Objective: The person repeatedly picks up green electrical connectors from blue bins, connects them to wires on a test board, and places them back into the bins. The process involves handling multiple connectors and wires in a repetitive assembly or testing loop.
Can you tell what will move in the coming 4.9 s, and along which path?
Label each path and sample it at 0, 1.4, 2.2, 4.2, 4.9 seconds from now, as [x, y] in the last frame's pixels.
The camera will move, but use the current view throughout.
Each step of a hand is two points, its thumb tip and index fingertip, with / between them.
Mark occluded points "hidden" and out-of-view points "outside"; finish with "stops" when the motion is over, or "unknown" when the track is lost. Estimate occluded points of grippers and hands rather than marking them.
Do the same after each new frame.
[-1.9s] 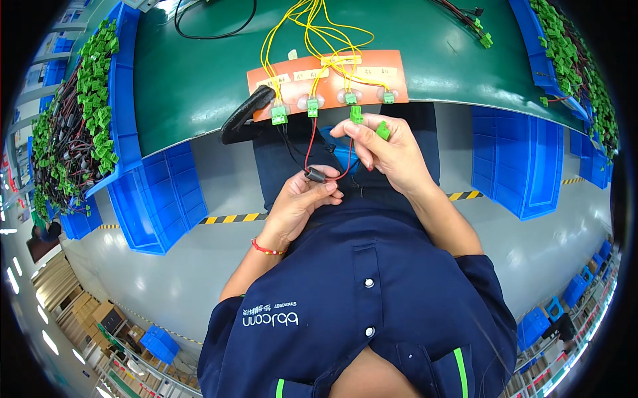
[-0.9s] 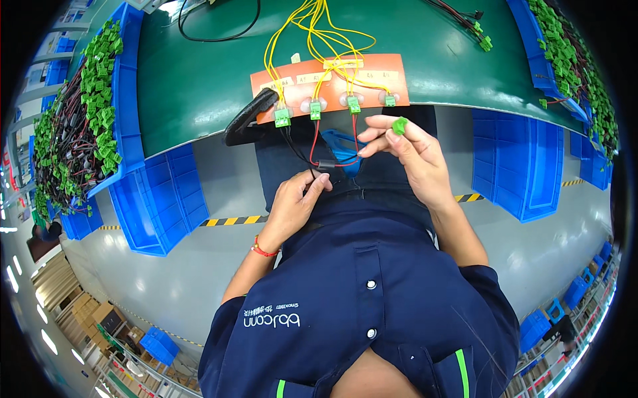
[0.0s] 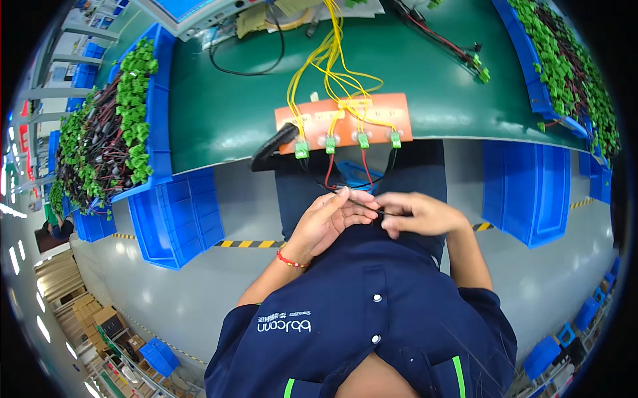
wire harness with green connectors: [344, 187] [353, 231] [314, 208] [316, 201] [313, 198]
left hand: [344, 188]/[369, 198] [326, 204]/[335, 224] [335, 194]/[357, 204] [338, 187]/[357, 197] [337, 185]/[357, 195]
right hand: [385, 221]/[371, 209] [373, 181]/[359, 206] [570, 71]/[564, 55] unknown

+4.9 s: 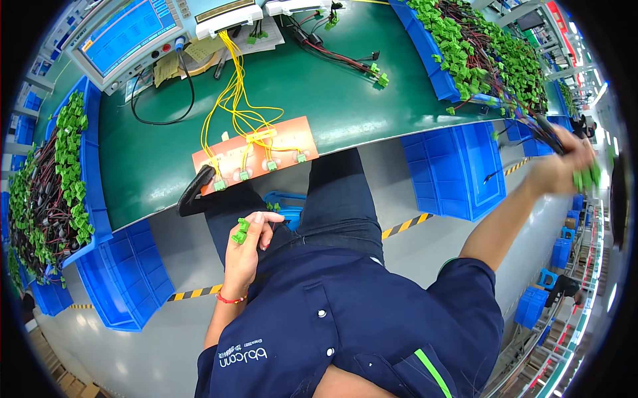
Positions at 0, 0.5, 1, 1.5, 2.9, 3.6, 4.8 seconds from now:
wire harness with green connectors: [241, 231] [255, 228] [233, 222] [237, 224] [215, 224] [214, 223] [246, 234]
bunch of wire harnesses with green connectors: [558, 144] [395, 175] [302, 204] [280, 212] [287, 201] [279, 193] [349, 170]
wire harness with green connectors: hidden hidden [260, 199] [251, 203] [246, 213] [245, 214] [276, 224]
left hand: [259, 213]/[281, 219] [276, 206]/[296, 201] [246, 203]/[265, 199] [251, 206]/[258, 207] [229, 203]/[240, 206] [226, 203]/[238, 203] [270, 239]/[267, 235]
right hand: [583, 153]/[570, 128] [383, 178]/[377, 165] [291, 207]/[278, 211] [264, 221]/[258, 200] [261, 201]/[253, 191] [254, 188]/[243, 189] [329, 173]/[309, 174]

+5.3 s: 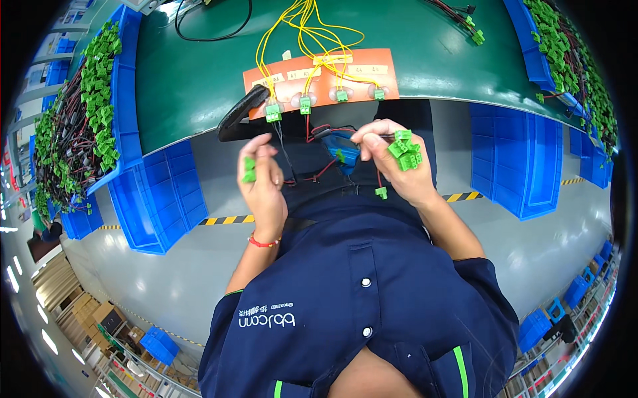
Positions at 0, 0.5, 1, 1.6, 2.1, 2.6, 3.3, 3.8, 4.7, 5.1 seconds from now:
wire harness with green connectors: [250, 170] [359, 198] [376, 169] [408, 228] [324, 163] [320, 145] [311, 135] [310, 137] [264, 180] [306, 187]
bunch of wire harnesses with green connectors: [404, 151] [410, 148] [420, 130] [481, 114] [446, 148] [410, 144] [422, 149] [433, 147] [417, 123] [416, 116]
wire harness with green connectors: [321, 131] [324, 138] [327, 134] [360, 133] [362, 140] [352, 140] [349, 149] [347, 147] [327, 151] [325, 145]
left hand: [264, 149]/[266, 133] [355, 192]/[382, 172] [366, 157]/[376, 135] [403, 215]/[420, 201] [359, 139]/[369, 135] [345, 123]/[358, 128] [338, 113]/[366, 122] [337, 107]/[347, 122] [277, 155]/[296, 149] [331, 172]/[342, 185]
right hand: [368, 138]/[356, 140] [376, 131]/[356, 123] [381, 118]/[364, 118] [458, 84]/[439, 77] [413, 128]/[399, 125] [379, 124]/[379, 120] [394, 124]/[386, 125] [400, 124]/[383, 142] [391, 113]/[381, 142] [383, 106]/[364, 127]

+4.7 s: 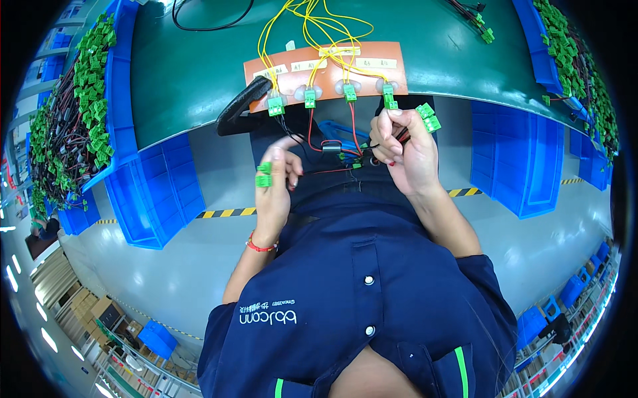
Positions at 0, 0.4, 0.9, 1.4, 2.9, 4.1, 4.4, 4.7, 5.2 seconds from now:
wire harness with green connectors: [264, 175] [308, 183] [295, 169] [277, 160] hidden hidden hidden hidden hidden
bunch of wire harnesses with green connectors: [425, 119] [424, 112] [440, 157] [429, 147] [411, 155] [367, 132] [354, 122] [356, 121] [399, 145]
wire harness with green connectors: [331, 146] [329, 140] [329, 132] [329, 132] [307, 191] hidden hidden hidden hidden
wire harness with green connectors: hidden hidden hidden hidden hidden [307, 131] [301, 142] [301, 146] [319, 137]
left hand: [279, 149]/[297, 143] [335, 167]/[345, 181] [316, 148]/[333, 169] [289, 137]/[316, 153] [229, 172]/[249, 185] [283, 127]/[296, 123] [278, 127]/[288, 123] [277, 118]/[289, 116] [319, 149]/[319, 126]
right hand: [399, 108]/[387, 138] [391, 101]/[370, 122] [407, 152]/[388, 160] [435, 169]/[403, 164] [399, 158]/[377, 137] [330, 125]/[321, 147] [318, 118]/[309, 141] [321, 114]/[307, 137] [372, 127]/[359, 135]

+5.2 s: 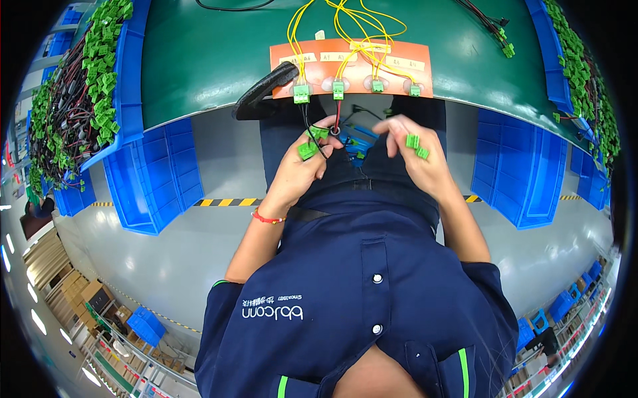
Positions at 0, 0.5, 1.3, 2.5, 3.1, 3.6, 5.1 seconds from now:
bunch of wire harnesses with green connectors: [416, 146] [441, 139] [418, 129] [408, 116] [443, 135] [443, 130] [459, 149]
wire harness with green connectors: [334, 131] [345, 163] [342, 129] [352, 129] [351, 142] [350, 145] [346, 135]
left hand: [333, 144]/[334, 120] [347, 168]/[359, 157] [288, 146]/[292, 132] [374, 133]/[361, 118] [335, 144]/[333, 128] [342, 163]/[348, 156] [338, 171]/[350, 168]
right hand: [391, 126]/[376, 133] [419, 128]/[398, 122] [378, 113]/[364, 122] [369, 103]/[357, 107] [408, 114]/[393, 117] [412, 112]/[395, 116] [467, 144]/[429, 151]

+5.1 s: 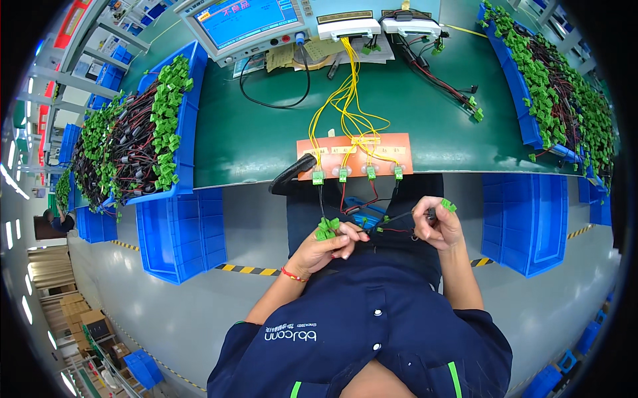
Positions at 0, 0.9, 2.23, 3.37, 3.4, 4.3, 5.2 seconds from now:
bunch of wire harnesses with green connectors: [439, 210] [438, 196] [368, 217] [337, 198] [335, 199] [336, 207] [348, 232]
wire harness with green connectors: [352, 208] [359, 227] [342, 208] [290, 197] [290, 197] [326, 214] [328, 226]
left hand: [346, 236]/[355, 234] [337, 189]/[353, 196] [361, 221]/[360, 218] [315, 191]/[322, 193] [315, 190]/[322, 193] [347, 220]/[344, 220] [352, 240]/[358, 229]
right hand: [444, 204]/[415, 215] [420, 185]/[407, 182] [356, 225]/[347, 191] [350, 199]/[341, 192] [350, 199]/[341, 192] [351, 183]/[338, 185] [397, 193]/[380, 199]

